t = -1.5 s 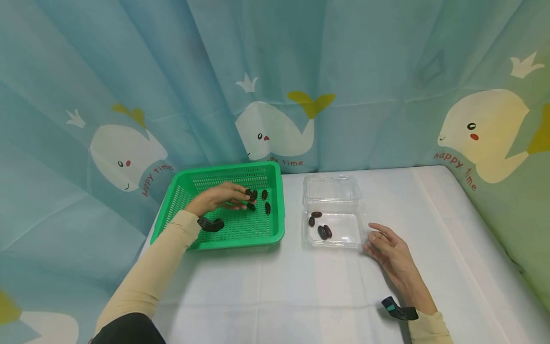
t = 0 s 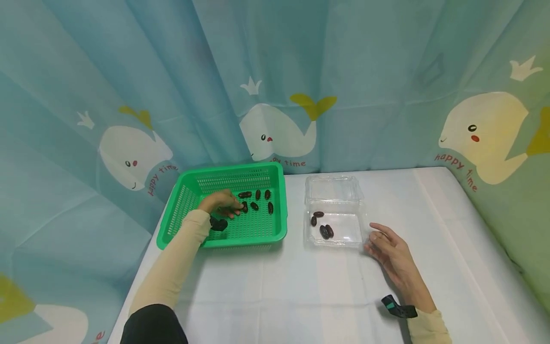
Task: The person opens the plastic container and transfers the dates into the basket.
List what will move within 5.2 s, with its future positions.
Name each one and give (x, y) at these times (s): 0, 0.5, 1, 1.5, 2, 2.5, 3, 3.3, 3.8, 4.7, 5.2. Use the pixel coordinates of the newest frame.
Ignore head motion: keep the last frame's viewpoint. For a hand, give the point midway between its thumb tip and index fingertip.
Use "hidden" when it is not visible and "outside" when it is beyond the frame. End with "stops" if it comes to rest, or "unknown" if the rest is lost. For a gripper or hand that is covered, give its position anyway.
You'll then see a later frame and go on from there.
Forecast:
dark brown date: (324, 232) (324, 232) (324, 232) (324, 232) (324, 232) (324, 232) (324, 232) (324, 232) (326, 230) (329, 222) (331, 212)
left hand: (242, 210) (236, 203) (253, 196) (283, 204) (316, 222) (321, 223) (323, 227) (327, 230) (328, 233) (332, 224) (333, 213)

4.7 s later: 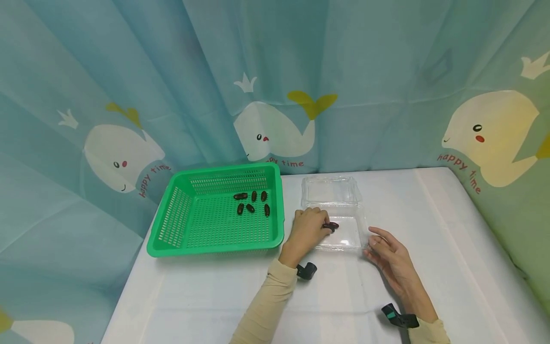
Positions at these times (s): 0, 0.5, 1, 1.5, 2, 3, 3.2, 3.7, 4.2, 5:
dark brown date: (327, 226) (330, 216) (346, 213) (336, 208) (292, 196) (237, 197) (233, 200) (230, 203) (229, 209) (228, 210)
left hand: (330, 228) (331, 216) (345, 214) (333, 210) (288, 194) (236, 192) (232, 195) (230, 199) (229, 206) (228, 206)

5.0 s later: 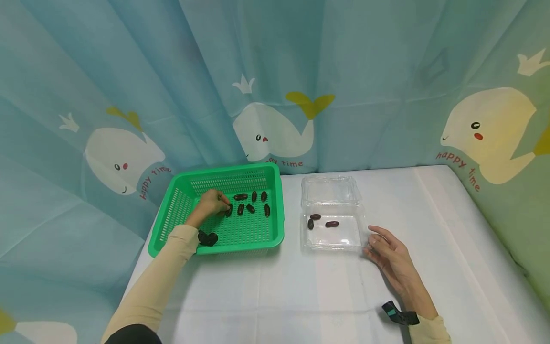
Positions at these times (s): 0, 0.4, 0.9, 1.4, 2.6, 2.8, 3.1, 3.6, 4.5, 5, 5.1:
dark brown date: (310, 225) (310, 225) (310, 225) (310, 225) hidden hidden hidden (313, 222) (318, 209) (320, 204) (320, 203)
left hand: (228, 206) (228, 194) (239, 195) (268, 209) (317, 221) (313, 222) (311, 227) (310, 223) (321, 210) (322, 204) (322, 204)

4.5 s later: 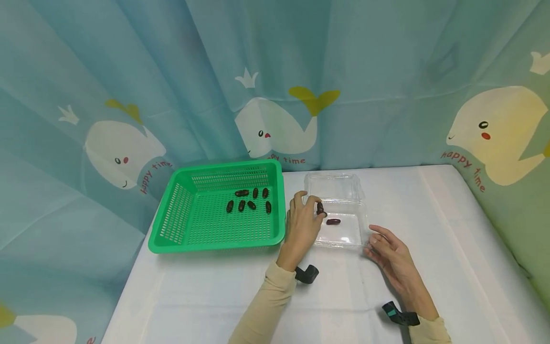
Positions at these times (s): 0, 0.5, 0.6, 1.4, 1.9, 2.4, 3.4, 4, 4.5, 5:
dark brown date: (320, 207) (322, 202) (322, 201) (317, 202) (285, 194) (258, 193) (258, 205) (259, 215) stops
left hand: (323, 208) (324, 202) (325, 202) (321, 204) (288, 195) (260, 193) (261, 212) (260, 220) stops

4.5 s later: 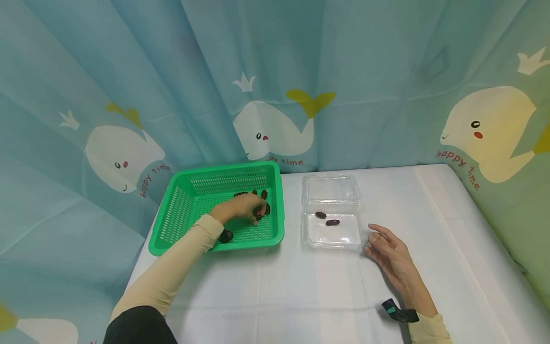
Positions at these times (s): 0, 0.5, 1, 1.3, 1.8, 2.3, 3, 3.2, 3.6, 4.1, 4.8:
left hand: (259, 223) (260, 222) (258, 210) (262, 204) (275, 199) (302, 209) (333, 219) (335, 219) (336, 221) (336, 224) (337, 226)

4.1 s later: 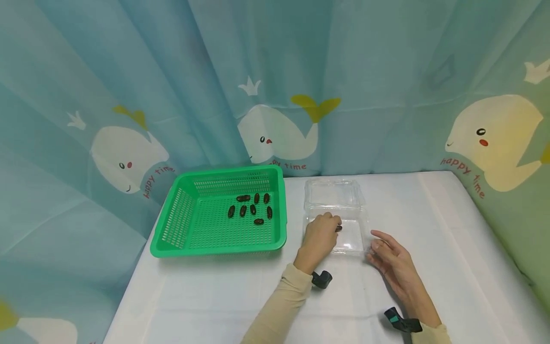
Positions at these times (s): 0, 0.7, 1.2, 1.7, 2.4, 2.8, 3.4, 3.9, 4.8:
reddish brown date: (338, 228) (339, 230) (350, 230) (349, 230) (298, 215) (269, 203) (240, 195) (231, 196) (229, 199)
left hand: (338, 230) (339, 232) (354, 232) (351, 231) (299, 215) (267, 203) (239, 193) (232, 195) (229, 198)

